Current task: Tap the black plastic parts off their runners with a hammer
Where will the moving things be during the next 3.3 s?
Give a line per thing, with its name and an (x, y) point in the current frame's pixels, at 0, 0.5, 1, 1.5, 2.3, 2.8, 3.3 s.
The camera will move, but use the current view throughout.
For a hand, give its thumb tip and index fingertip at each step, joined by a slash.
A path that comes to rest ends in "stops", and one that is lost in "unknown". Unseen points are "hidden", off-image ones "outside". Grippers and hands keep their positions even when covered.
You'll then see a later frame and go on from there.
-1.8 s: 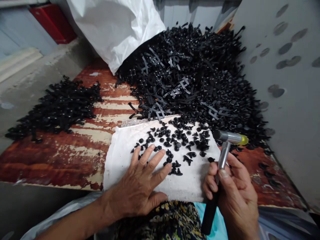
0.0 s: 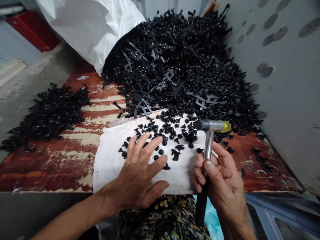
left hand: (165, 179)/(169, 160) (162, 180)/(166, 161) (169, 178)/(171, 155) (173, 195)/(179, 168) (160, 181)/(167, 166) (148, 168)/(158, 171) (143, 167)/(150, 165)

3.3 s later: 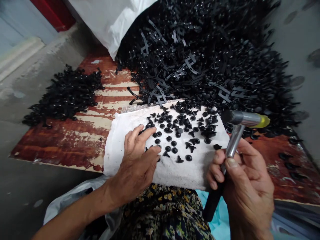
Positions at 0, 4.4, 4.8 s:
small hammer with yellow tip: (229, 157) hidden (189, 218)
black plastic branched runner piece: hidden (131, 99) (147, 212)
left hand: (153, 156)/(161, 155) (135, 97)/(130, 91) (154, 215)/(152, 195)

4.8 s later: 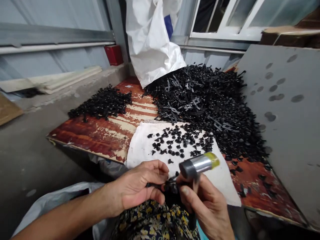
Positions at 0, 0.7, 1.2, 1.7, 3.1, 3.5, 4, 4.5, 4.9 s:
small hammer with yellow tip: (194, 190) (173, 178) (191, 178) (193, 178) (171, 142) (166, 141) (171, 136) (167, 138) (162, 139)
black plastic branched runner piece: (165, 185) (157, 180) (138, 142) (139, 142) (137, 142) (138, 142) (137, 142) (136, 142) (144, 142)
left hand: (173, 181)/(168, 176) (162, 177)/(157, 182) (144, 134)/(141, 139) (145, 135)/(142, 140) (144, 135)/(139, 142) (144, 136)/(140, 142) (144, 138)/(139, 142) (142, 138)/(138, 144) (149, 140)/(144, 141)
right hand: (183, 182)/(179, 179) (165, 170)/(165, 175) (184, 167)/(184, 167) (186, 167)/(186, 167) (173, 147)/(164, 135) (171, 147)/(161, 134) (170, 141)/(160, 125) (169, 142)/(160, 129) (154, 136)/(155, 138)

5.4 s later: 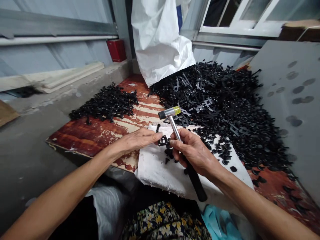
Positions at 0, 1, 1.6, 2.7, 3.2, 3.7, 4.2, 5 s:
small hammer with yellow tip: (181, 147) (225, 175) (225, 180) (225, 182) (220, 183) (194, 147) (190, 147) (192, 146)
left hand: (164, 138)/(158, 145) (167, 134)/(163, 133) (168, 134)/(163, 133) (168, 134)/(161, 132) (168, 134)/(162, 134) (168, 134)/(161, 134) stops
right hand: (169, 141)/(172, 139) (215, 168)/(210, 170) (216, 174)/(213, 175) (215, 175)/(213, 177) (212, 180)/(207, 179) (199, 156)/(187, 138) (197, 155)/(184, 140) (195, 154)/(182, 138)

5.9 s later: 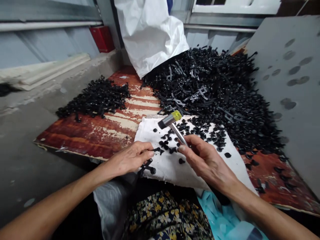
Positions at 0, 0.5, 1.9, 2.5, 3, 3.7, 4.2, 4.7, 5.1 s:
small hammer with yellow tip: (187, 148) (201, 172) (191, 155) (184, 152) (184, 152) (178, 158) (170, 158) (199, 166) (200, 167)
black plastic branched runner piece: (150, 160) (154, 159) (154, 148) (154, 148) (154, 148) (161, 160) (152, 150) (149, 138) (151, 138)
left hand: (155, 153)/(152, 159) (158, 151)/(153, 158) (155, 143)/(151, 149) (156, 144)/(151, 151) (155, 144)/(150, 150) (162, 156)/(161, 157) (151, 145)/(146, 154) (151, 133)/(143, 138) (152, 134)/(144, 137)
right hand: (180, 146)/(179, 150) (193, 165)/(186, 164) (194, 161)/(182, 141) (192, 160)/(176, 140) (195, 162)/(180, 139) (170, 152)/(169, 152) (164, 154)/(165, 154) (191, 160)/(191, 159) (191, 161)/(192, 160)

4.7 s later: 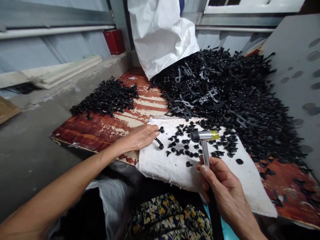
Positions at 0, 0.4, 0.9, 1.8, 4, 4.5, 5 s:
small hammer with yellow tip: (208, 171) (209, 171) (208, 172) (189, 133) hidden hidden (263, 176)
black plastic branched runner piece: (157, 138) (158, 138) (158, 138) (159, 138) hidden hidden (171, 112)
right hand: (200, 163)/(199, 163) (200, 164)/(200, 164) (200, 164)/(199, 165) (190, 142)/(179, 122) unknown

